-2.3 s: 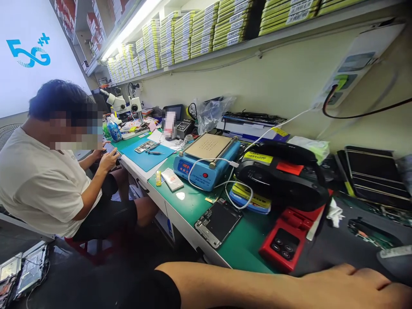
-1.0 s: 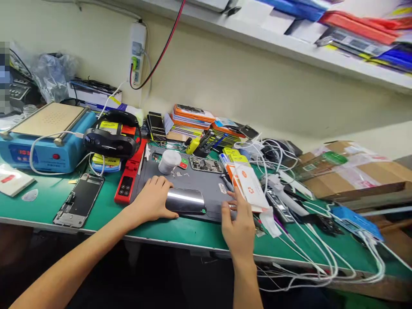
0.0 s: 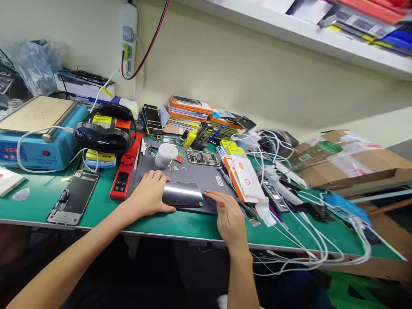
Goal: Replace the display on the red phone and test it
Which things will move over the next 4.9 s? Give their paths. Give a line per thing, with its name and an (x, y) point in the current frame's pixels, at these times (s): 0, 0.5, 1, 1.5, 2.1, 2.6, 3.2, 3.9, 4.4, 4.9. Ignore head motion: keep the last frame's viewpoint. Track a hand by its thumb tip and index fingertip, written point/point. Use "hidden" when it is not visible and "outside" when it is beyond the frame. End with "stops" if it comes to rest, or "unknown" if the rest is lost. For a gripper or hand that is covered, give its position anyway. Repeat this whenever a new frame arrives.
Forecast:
red phone with black display: (178, 194) (178, 194) (178, 193) (179, 194) (180, 195) (179, 195) (177, 191) (173, 186) (174, 188) (177, 191)
white charging cable: hidden hidden hidden hidden hidden hidden hidden hidden (299, 242) (313, 236)
left hand: (174, 209)/(169, 183) (174, 210)/(169, 182) (173, 210)/(169, 183) (174, 210)/(169, 183) (174, 210)/(169, 183) (175, 210)/(170, 184) (173, 207)/(169, 182) (171, 197)/(166, 175) (171, 198)/(166, 175) (172, 204)/(168, 180)
right hand: (219, 200)/(204, 195) (220, 199)/(213, 184) (212, 197)/(208, 184) (211, 197)/(205, 190) (212, 199)/(207, 188) (209, 198)/(208, 187) (211, 195)/(205, 188) (229, 195)/(218, 187) (320, 248)/(325, 251) (330, 233)/(326, 228)

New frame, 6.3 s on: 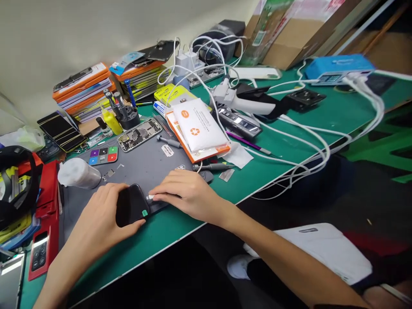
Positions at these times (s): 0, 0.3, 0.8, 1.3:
left hand: (141, 218)/(129, 189) (141, 220)/(131, 191) (143, 223)/(133, 192) (142, 227)/(133, 198)
right hand: (153, 196)/(150, 196) (152, 196)/(149, 196) (152, 199)/(149, 201) (146, 202)/(145, 204)

